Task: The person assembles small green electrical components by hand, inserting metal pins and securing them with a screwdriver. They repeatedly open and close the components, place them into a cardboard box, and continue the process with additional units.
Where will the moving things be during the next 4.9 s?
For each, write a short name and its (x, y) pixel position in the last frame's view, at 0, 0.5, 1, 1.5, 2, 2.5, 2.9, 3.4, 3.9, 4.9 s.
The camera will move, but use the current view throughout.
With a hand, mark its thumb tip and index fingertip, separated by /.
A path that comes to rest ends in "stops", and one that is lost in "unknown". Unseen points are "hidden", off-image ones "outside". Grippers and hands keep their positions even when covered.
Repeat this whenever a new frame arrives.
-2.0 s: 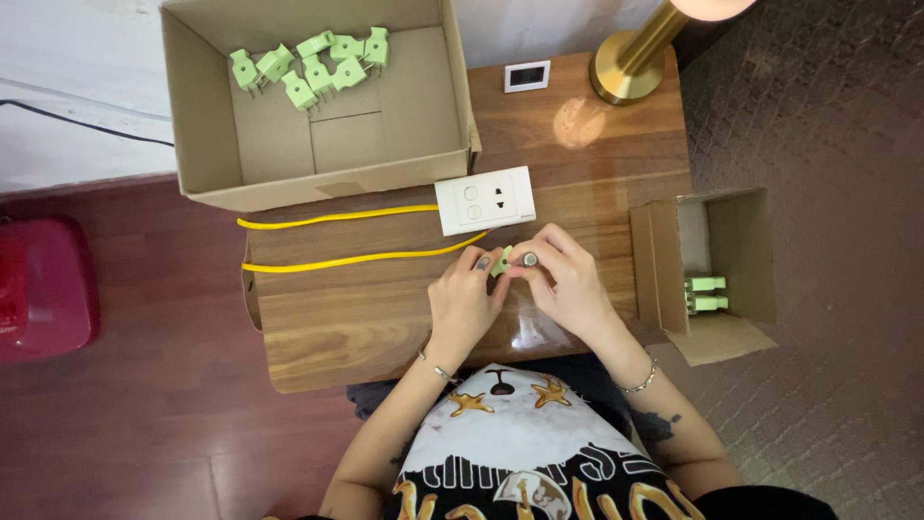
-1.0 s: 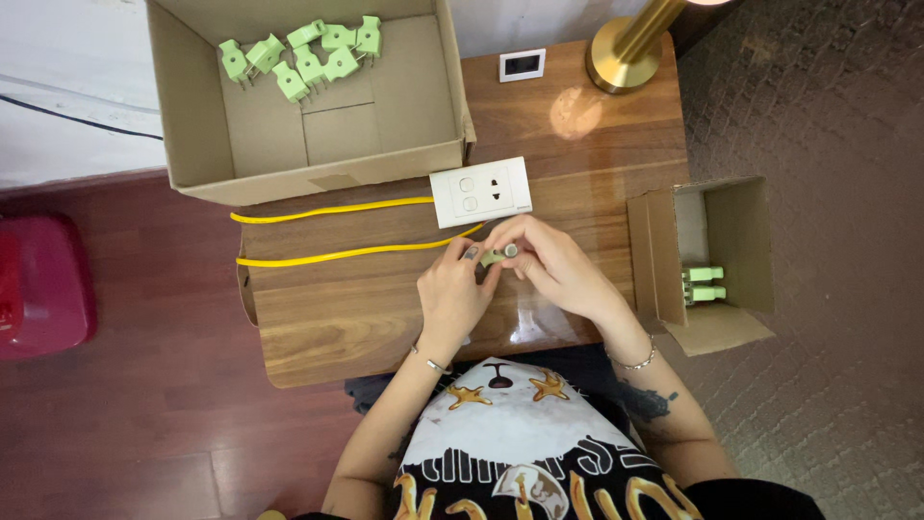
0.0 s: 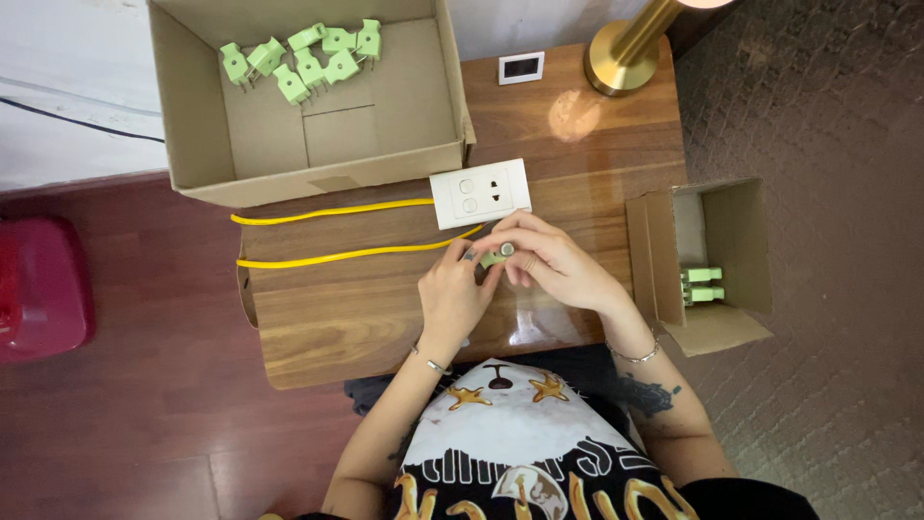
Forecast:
clear-handled tester screwdriver: (502, 251) (504, 253) (506, 243) (506, 248) (510, 245) (503, 241) (505, 244) (526, 237) (585, 200) (567, 194)
right hand: (508, 251)/(480, 246) (492, 269)/(500, 249) (501, 261)/(489, 223) (500, 254)/(498, 243) (498, 257)/(510, 233) (517, 240)/(492, 228) (500, 250)/(495, 231) (526, 238)/(523, 222) (586, 209)/(600, 207) (526, 251)/(519, 241)

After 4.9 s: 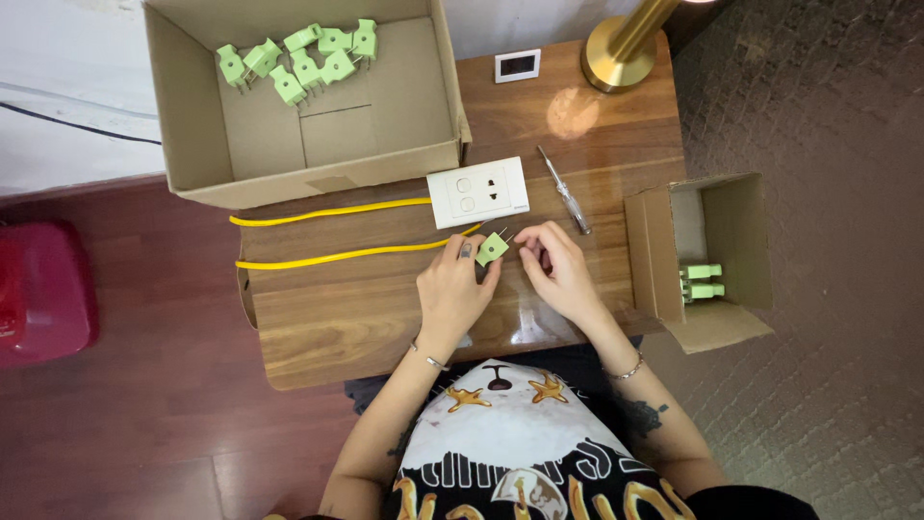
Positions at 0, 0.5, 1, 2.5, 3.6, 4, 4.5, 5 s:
green plug body: (492, 250) (495, 268) stops
green plug cover: (492, 247) (495, 266) (494, 267) (509, 237) (501, 244) (518, 236) (527, 229) (527, 230)
small metal plug pin: (504, 231) (514, 257) hidden (514, 262) stops
small metal plug pin: (510, 238) (516, 266) stops
left hand: (496, 266)/(483, 244) (495, 285)/(490, 258) stops
right hand: (524, 250)/(517, 240) (530, 254)/(519, 241) (503, 283)/(499, 255) (519, 250)/(513, 226) (512, 248)/(503, 243) (526, 244)/(520, 238) (529, 249)/(524, 244) (518, 263)/(516, 262)

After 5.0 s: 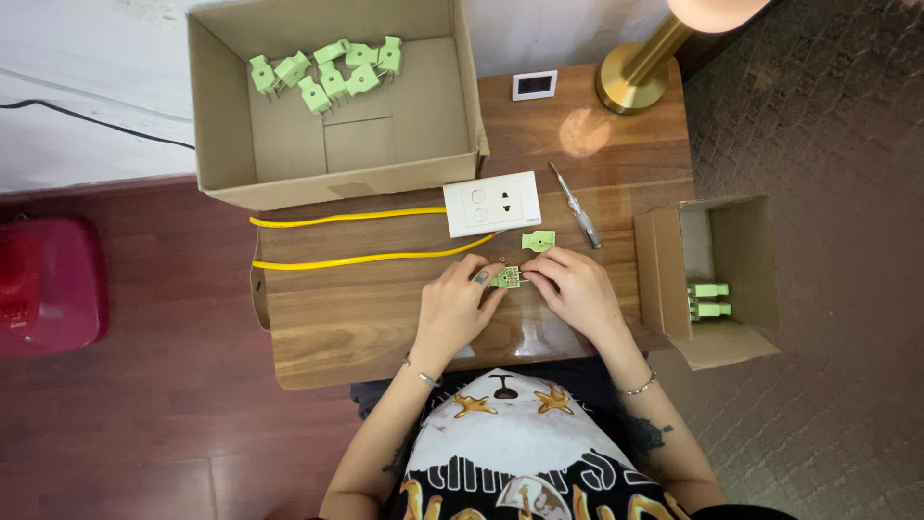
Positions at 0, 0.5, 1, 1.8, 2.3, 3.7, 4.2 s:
left hand: (502, 294)/(500, 270) (501, 292)/(502, 273) (502, 291)/(501, 271) (502, 293)/(501, 271) (502, 292)/(502, 271) (504, 289)/(503, 269) (476, 260)/(480, 255)

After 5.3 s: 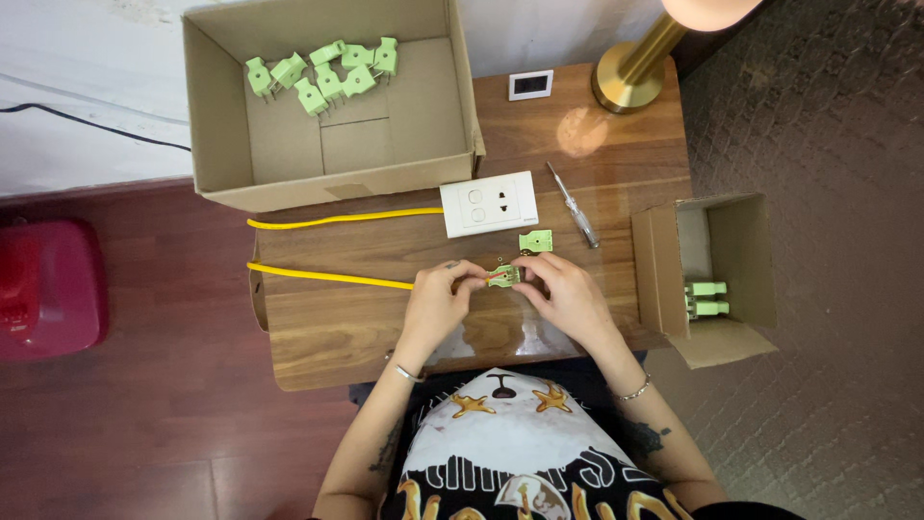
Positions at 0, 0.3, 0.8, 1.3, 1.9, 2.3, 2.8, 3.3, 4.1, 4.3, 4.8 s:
small metal plug pin: hidden hidden hidden hidden (529, 261) (529, 266) (520, 278) (518, 278) (525, 277) stops
right hand: (516, 288)/(514, 267) (517, 290)/(513, 268) (518, 287)/(514, 266) (521, 289)/(517, 268) (537, 270)/(535, 264) (540, 273)/(537, 269) (526, 280)/(522, 280) (529, 280)/(522, 283) (534, 262)/(528, 261) stops

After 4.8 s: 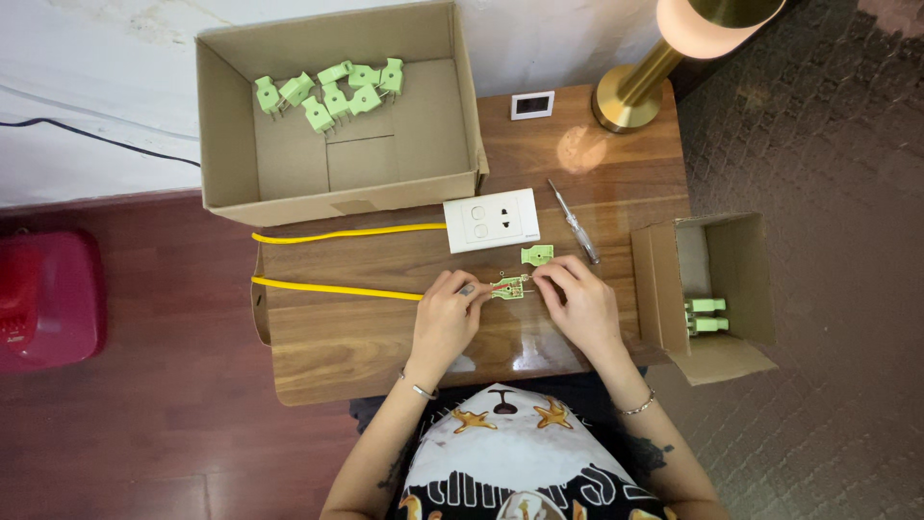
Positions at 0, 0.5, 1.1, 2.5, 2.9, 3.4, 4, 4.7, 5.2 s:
green plug cover: (537, 256) (537, 256) (537, 256) (535, 254) (534, 257) (542, 257) (544, 259) (516, 285) (508, 289)
right hand: (537, 280)/(534, 277) (531, 284)/(526, 285) (521, 292)/(520, 289) (541, 270)/(537, 254) (540, 272)/(533, 257) (547, 266)/(540, 250) (543, 278)/(548, 245) (523, 299)/(519, 274) (515, 301)/(512, 278)

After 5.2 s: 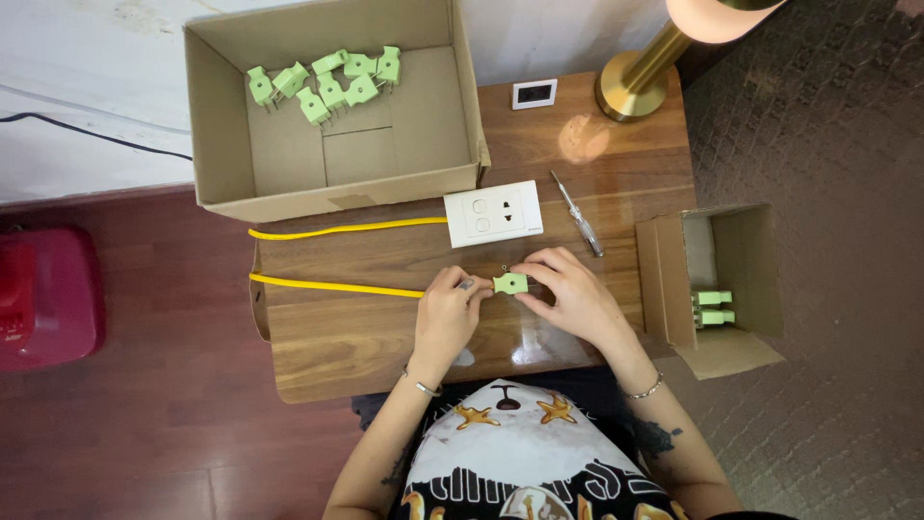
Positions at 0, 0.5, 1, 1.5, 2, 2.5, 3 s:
left hand: (490, 290)/(486, 289) (491, 291)/(487, 290) (497, 290)/(496, 265) (507, 295)/(507, 280) (503, 289)/(506, 289) (502, 293)/(501, 297) (502, 298)/(498, 299)
right hand: (518, 296)/(515, 273) (518, 296)/(515, 277) (520, 292)/(517, 274) (522, 290)/(521, 277) (526, 290)/(527, 295) (520, 295)/(521, 290) (517, 295)/(515, 278)

